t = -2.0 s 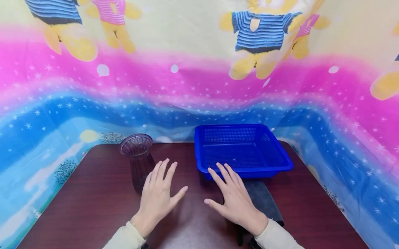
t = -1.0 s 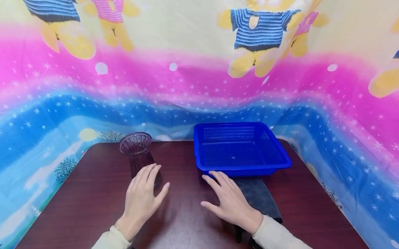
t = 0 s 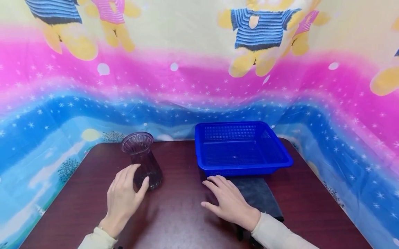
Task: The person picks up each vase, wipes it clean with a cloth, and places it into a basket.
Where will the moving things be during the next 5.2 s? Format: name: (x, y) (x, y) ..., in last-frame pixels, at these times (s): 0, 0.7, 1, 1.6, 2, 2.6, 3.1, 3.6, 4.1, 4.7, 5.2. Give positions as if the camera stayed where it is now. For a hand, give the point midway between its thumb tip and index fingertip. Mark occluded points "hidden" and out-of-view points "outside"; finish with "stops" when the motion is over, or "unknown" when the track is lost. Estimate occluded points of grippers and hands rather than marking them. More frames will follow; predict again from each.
left hand: (144, 172) (134, 163) (134, 159) (139, 154) (142, 152) (144, 154) (144, 156) stops
right hand: (204, 194) (205, 196) (204, 196) (205, 193) (205, 193) (210, 193) (216, 190) (225, 189) (237, 191) (247, 197) (247, 199)

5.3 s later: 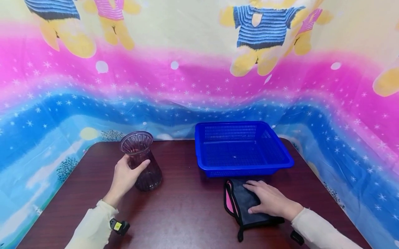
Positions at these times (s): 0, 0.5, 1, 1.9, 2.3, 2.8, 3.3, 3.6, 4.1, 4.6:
dark grey and pink cloth: (251, 203) (252, 203) (250, 203) (252, 201) (252, 201) (250, 202) (244, 203) (238, 203) (228, 203) (218, 201)
right hand: (247, 200) (247, 202) (249, 202) (252, 193) (253, 194) (249, 194) (242, 196) (237, 197) (227, 196) (216, 194)

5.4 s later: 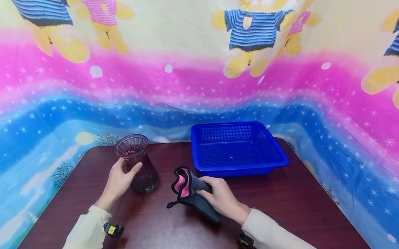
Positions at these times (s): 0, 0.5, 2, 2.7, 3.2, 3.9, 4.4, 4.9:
dark grey and pink cloth: (195, 192) (187, 187) (162, 172) (157, 169) (156, 170) (156, 177) (157, 185) (158, 188)
right hand: (197, 187) (190, 181) (168, 167) (162, 163) (160, 164) (160, 172) (161, 181) (162, 184)

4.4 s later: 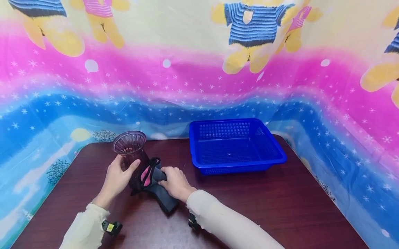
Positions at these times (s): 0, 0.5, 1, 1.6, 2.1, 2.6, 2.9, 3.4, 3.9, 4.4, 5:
dark grey and pink cloth: (155, 183) (156, 186) (154, 179) (153, 171) (151, 168) (153, 174) (154, 177) (156, 184) (157, 186) (155, 179) (152, 173)
right hand: (160, 178) (160, 181) (157, 174) (157, 165) (155, 162) (156, 169) (158, 172) (160, 181) (161, 183) (158, 174) (156, 168)

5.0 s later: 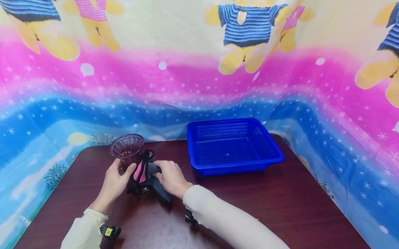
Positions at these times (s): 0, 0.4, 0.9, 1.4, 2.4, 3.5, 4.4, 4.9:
dark grey and pink cloth: (150, 175) (148, 172) (150, 176) (153, 184) (155, 187) (148, 171) (152, 180) (154, 186)
right hand: (153, 170) (152, 168) (153, 174) (157, 181) (159, 183) (152, 167) (156, 177) (158, 182)

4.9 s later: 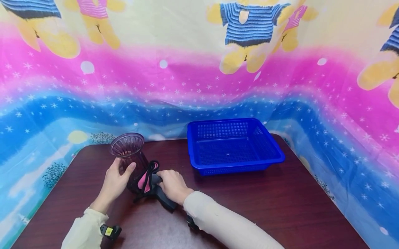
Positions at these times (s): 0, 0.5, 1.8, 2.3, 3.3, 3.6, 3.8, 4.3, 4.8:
dark grey and pink cloth: (154, 185) (154, 186) (156, 185) (155, 186) (150, 172) (148, 171) (148, 172) (153, 182) (155, 187)
right hand: (158, 182) (159, 183) (160, 180) (158, 182) (153, 167) (151, 167) (151, 168) (155, 177) (159, 185)

